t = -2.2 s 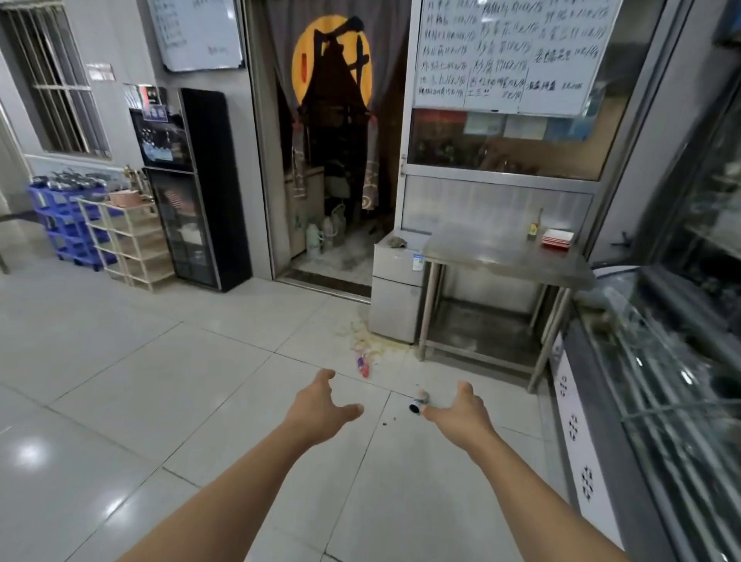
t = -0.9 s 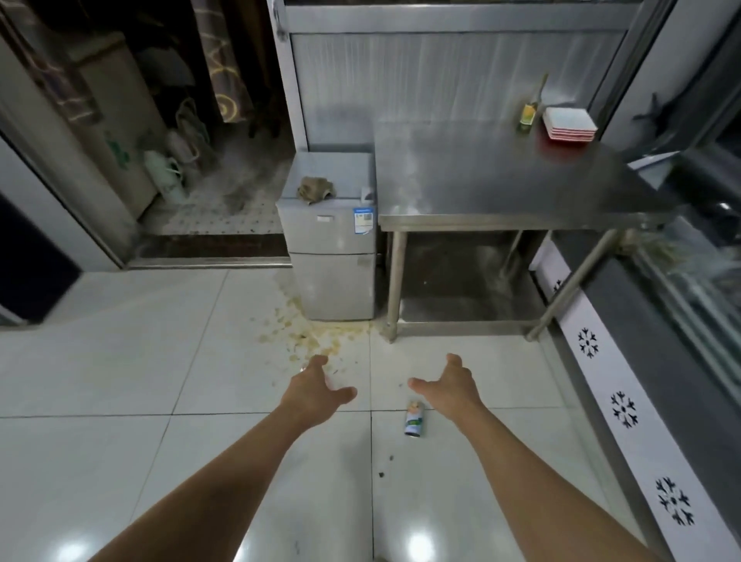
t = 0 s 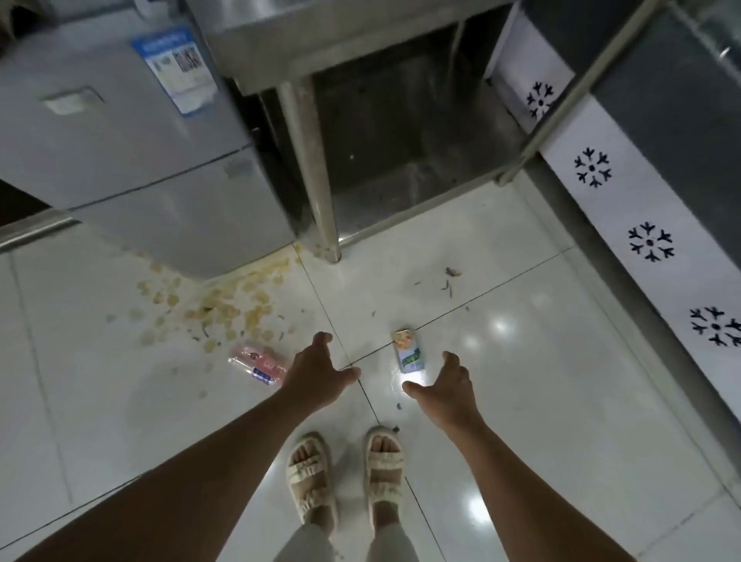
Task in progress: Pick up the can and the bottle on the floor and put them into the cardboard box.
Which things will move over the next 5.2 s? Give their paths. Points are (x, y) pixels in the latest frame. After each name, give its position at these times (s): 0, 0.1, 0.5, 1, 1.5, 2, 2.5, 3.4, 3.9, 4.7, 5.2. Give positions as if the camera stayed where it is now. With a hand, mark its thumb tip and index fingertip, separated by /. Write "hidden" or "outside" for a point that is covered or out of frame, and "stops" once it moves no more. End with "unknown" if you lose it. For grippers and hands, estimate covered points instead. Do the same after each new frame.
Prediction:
pale blue food can: (408, 350) (408, 350) (408, 350) (400, 351) (321, 359) (315, 355) (303, 345) (277, 270) outside hidden hidden
clear plastic bottle with pink label: (259, 365) (259, 365) (259, 365) (259, 365) (262, 364) (261, 361) (256, 359) (161, 303) (252, 349) hidden hidden
left hand: (362, 368)/(331, 336) (367, 365)/(339, 336) (368, 357)/(350, 338) (351, 364)/(335, 347) (290, 370)/(258, 365) (285, 367)/(264, 379) (258, 374)/(232, 379) (76, 391)/outside unknown
right hand: (408, 383)/(444, 354) (404, 376)/(436, 352) (396, 361)/(420, 342) (391, 365)/(410, 349) (313, 373)/(327, 352) (307, 369)/(320, 347) (294, 365)/(309, 338) (231, 343)/(296, 263) unknown

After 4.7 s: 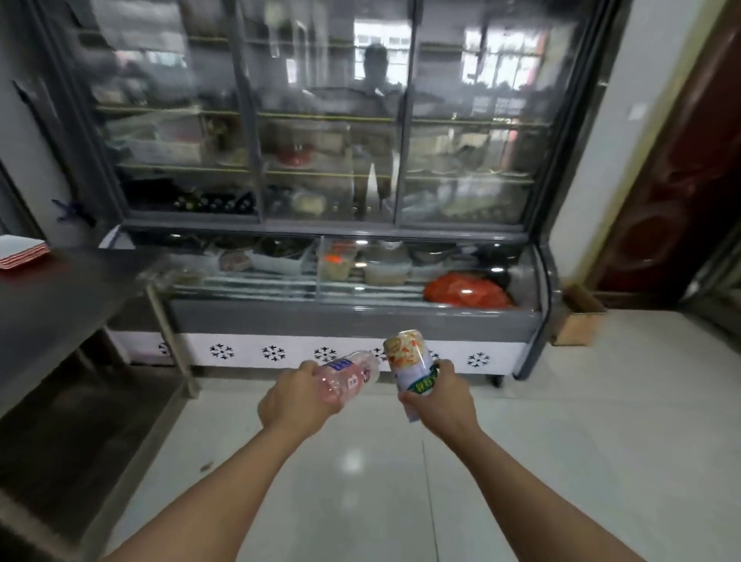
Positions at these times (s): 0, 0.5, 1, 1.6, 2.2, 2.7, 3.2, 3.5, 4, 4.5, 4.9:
pale blue food can: (412, 371) (678, 395) outside outside outside outside outside outside outside (705, 197) (667, 208)
clear plastic bottle with pink label: (345, 377) (603, 383) outside outside outside outside outside outside outside (702, 204) (673, 216)
left hand: (341, 395)/(323, 368) (599, 395)/(567, 369) outside/(730, 349) outside outside outside outside outside outside/(735, 204) (708, 207)/(692, 208) (677, 219)/(666, 221)
right hand: (400, 393)/(427, 372) (664, 410)/(694, 399) outside outside outside outside outside outside outside (710, 200)/(704, 198) (675, 211)/(666, 209)

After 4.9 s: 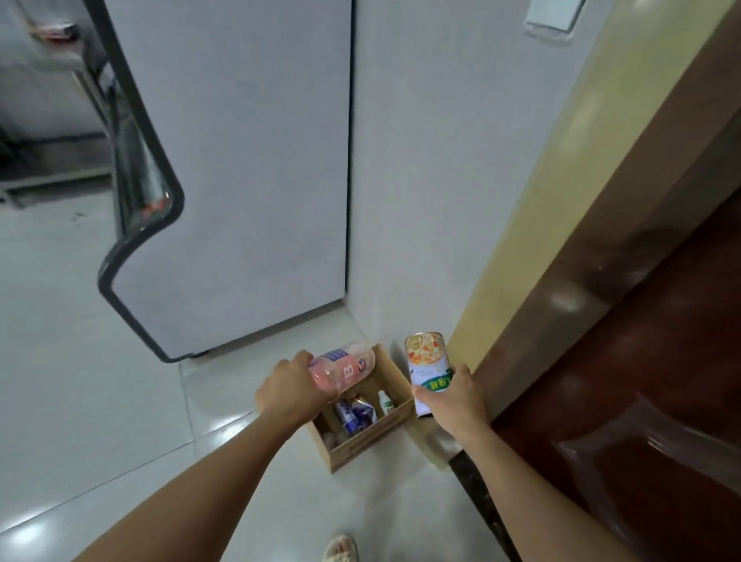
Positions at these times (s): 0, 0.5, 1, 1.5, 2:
pale blue food can: (430, 371) (388, 340) (377, 362) (369, 390) (359, 405)
clear plastic bottle with pink label: (340, 370) (329, 354) (341, 370) (341, 402) (334, 415)
left hand: (343, 386)/(314, 359) (335, 364)/(305, 357) (353, 378)/(329, 385) (354, 410)/(333, 415) (351, 426)/(331, 429)
right hand: (412, 389)/(443, 378) (377, 352)/(398, 342) (372, 371)/(383, 362) (364, 399)/(376, 385) (355, 413)/(365, 401)

